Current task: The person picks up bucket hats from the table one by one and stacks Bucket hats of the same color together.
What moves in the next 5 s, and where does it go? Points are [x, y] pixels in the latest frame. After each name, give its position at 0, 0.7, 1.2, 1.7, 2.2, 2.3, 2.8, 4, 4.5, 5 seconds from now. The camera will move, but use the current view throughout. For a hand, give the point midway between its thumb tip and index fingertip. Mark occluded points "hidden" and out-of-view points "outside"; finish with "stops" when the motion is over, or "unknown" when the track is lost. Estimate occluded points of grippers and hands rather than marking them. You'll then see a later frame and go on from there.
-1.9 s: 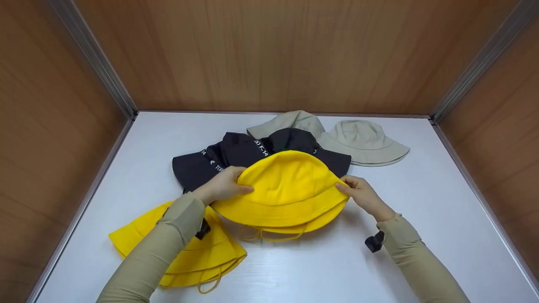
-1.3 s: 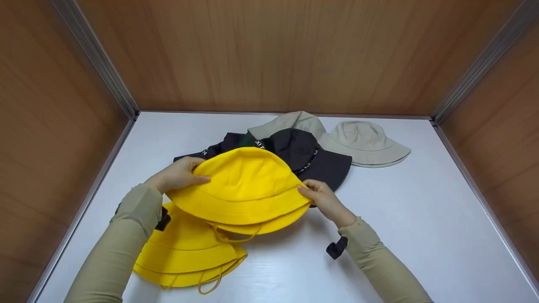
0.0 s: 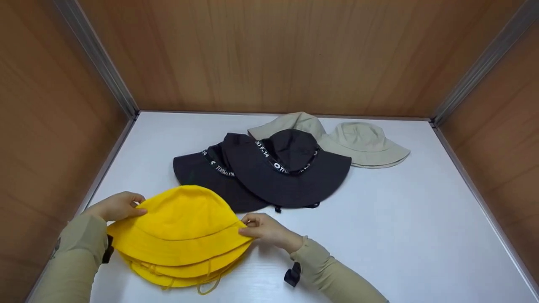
yellow bucket hat: [183, 229] [180, 239] [176, 242] [178, 244] [175, 243] [176, 245] [178, 245] [171, 243] stops
left hand: [143, 212] [139, 217] [137, 218] [140, 221] [136, 221] [134, 221] [139, 220] [246, 216] [264, 214] [276, 226]
right hand: [234, 232] [229, 246] [232, 251] [233, 256] [230, 256] [230, 258] [235, 258] [329, 220] [340, 218] [340, 217]

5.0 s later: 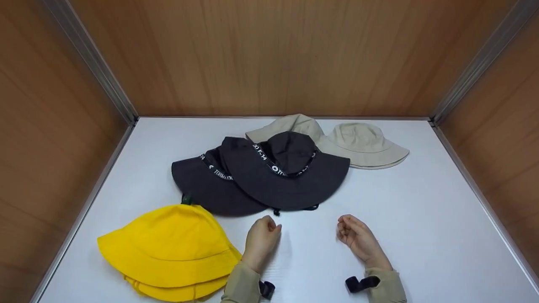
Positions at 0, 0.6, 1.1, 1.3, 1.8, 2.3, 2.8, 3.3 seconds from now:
right hand: [338, 219] [338, 219] [342, 194] [346, 181] [349, 172] [339, 171] [328, 177] [325, 179]

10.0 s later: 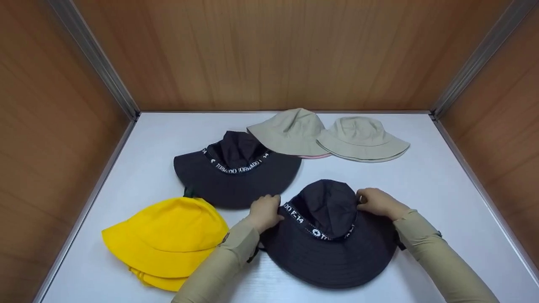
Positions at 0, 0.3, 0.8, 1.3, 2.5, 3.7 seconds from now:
left hand: [277, 213] [277, 215] [278, 224] [256, 198] [180, 174] [187, 169]
right hand: [353, 205] [354, 197] [353, 220] stops

